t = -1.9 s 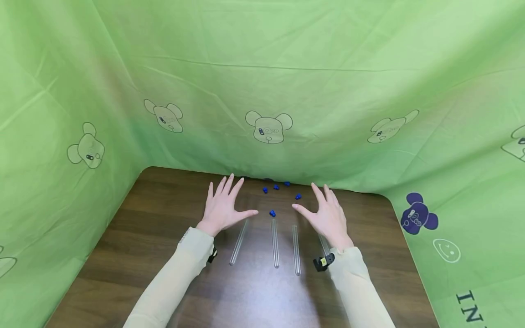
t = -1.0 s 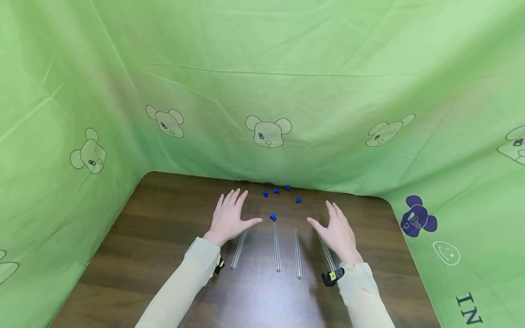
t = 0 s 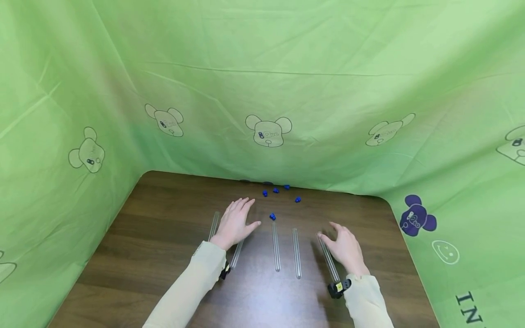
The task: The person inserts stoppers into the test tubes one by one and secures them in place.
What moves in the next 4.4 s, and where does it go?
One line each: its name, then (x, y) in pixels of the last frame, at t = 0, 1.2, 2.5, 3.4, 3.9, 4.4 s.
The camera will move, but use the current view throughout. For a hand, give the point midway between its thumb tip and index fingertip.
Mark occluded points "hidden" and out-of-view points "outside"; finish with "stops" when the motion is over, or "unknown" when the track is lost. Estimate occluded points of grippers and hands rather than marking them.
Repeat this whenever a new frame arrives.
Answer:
left hand: (271, 210) (284, 211) (287, 215) (285, 219) stops
right hand: (339, 228) (340, 239) (342, 250) (342, 255) unknown

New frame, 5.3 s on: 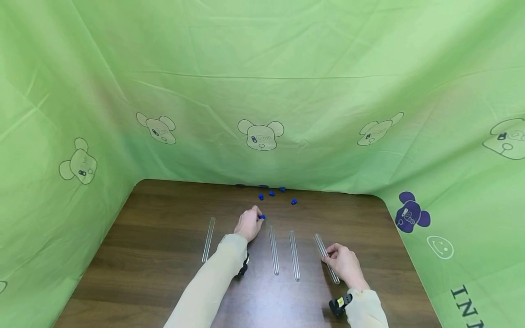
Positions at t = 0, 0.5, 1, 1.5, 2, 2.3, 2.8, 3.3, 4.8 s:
clear glass test tube: (326, 258) (326, 258) (327, 256) (326, 255) (324, 250) (321, 245) (317, 243) (313, 241) (297, 240)
small blue stopper: (262, 217) (263, 213) (263, 211) (261, 213) (260, 211) (260, 210) (263, 212) (266, 211) (267, 208)
left hand: (276, 218) (280, 212) (279, 211) (278, 212) (278, 211) (277, 210) (279, 210) (282, 210) (284, 207)
right hand: (339, 256) (339, 256) (340, 254) (338, 251) (338, 247) (334, 242) (329, 241) (325, 238) (310, 238)

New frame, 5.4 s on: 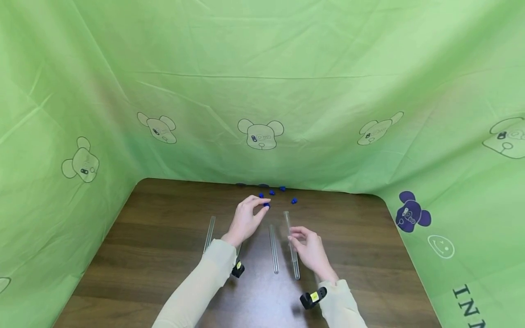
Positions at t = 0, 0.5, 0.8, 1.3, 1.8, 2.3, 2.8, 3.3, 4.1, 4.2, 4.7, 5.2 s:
clear glass test tube: (290, 237) (284, 237) (281, 237) (279, 237) (279, 238) (279, 238) (278, 238) (276, 238) stops
left hand: (283, 203) (285, 203) (286, 203) (289, 207) (289, 209) (291, 210) (292, 212) (291, 211) (292, 208) stops
right hand: (303, 234) (297, 234) (294, 234) (292, 235) (292, 236) (291, 235) (292, 235) (290, 235) stops

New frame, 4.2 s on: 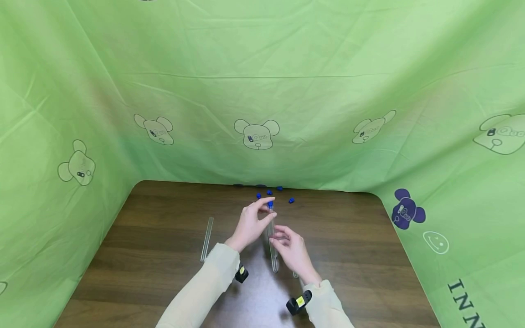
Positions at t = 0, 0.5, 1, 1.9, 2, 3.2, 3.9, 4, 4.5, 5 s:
clear glass test tube: (272, 233) (271, 234) (272, 234) (270, 234) (270, 234) (272, 234) (273, 235) (273, 235) (276, 233) (286, 233)
small blue stopper: (270, 204) (268, 206) (269, 205) (269, 206) (269, 206) (269, 206) (270, 207) (269, 206) (272, 205) (283, 205)
right hand: (285, 233) (283, 234) (285, 234) (283, 234) (283, 234) (284, 234) (285, 235) (285, 235) (288, 234) (298, 233)

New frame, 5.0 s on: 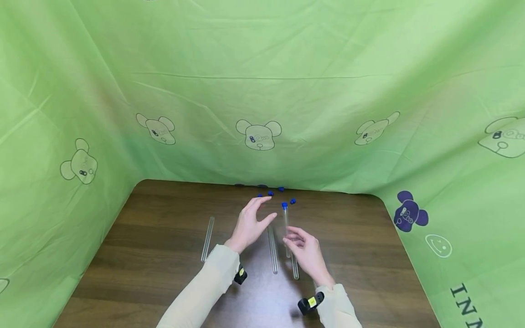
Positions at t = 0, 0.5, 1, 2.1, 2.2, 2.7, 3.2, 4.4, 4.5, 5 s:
clear glass test tube: (287, 234) (297, 234) (307, 237) (321, 248) (322, 249) (325, 251) (326, 254) (323, 263) stops
small blue stopper: (285, 206) (296, 205) (306, 210) (321, 220) (322, 221) (325, 223) (326, 226) (314, 236) stops
left hand: (287, 205) (284, 206) (281, 207) (277, 194) (277, 194) (278, 198) (279, 205) (277, 206) (277, 205) (278, 212)
right hand: (299, 234) (309, 234) (319, 238) (334, 248) (335, 249) (337, 251) (337, 254) (334, 263) stops

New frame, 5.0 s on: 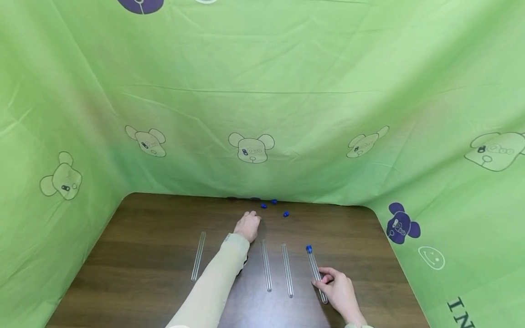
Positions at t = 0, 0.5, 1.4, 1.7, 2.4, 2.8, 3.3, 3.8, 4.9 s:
right hand: (329, 276) (329, 276) (329, 274) (329, 273) (331, 271) (332, 269) (332, 264) (327, 259) (311, 262)

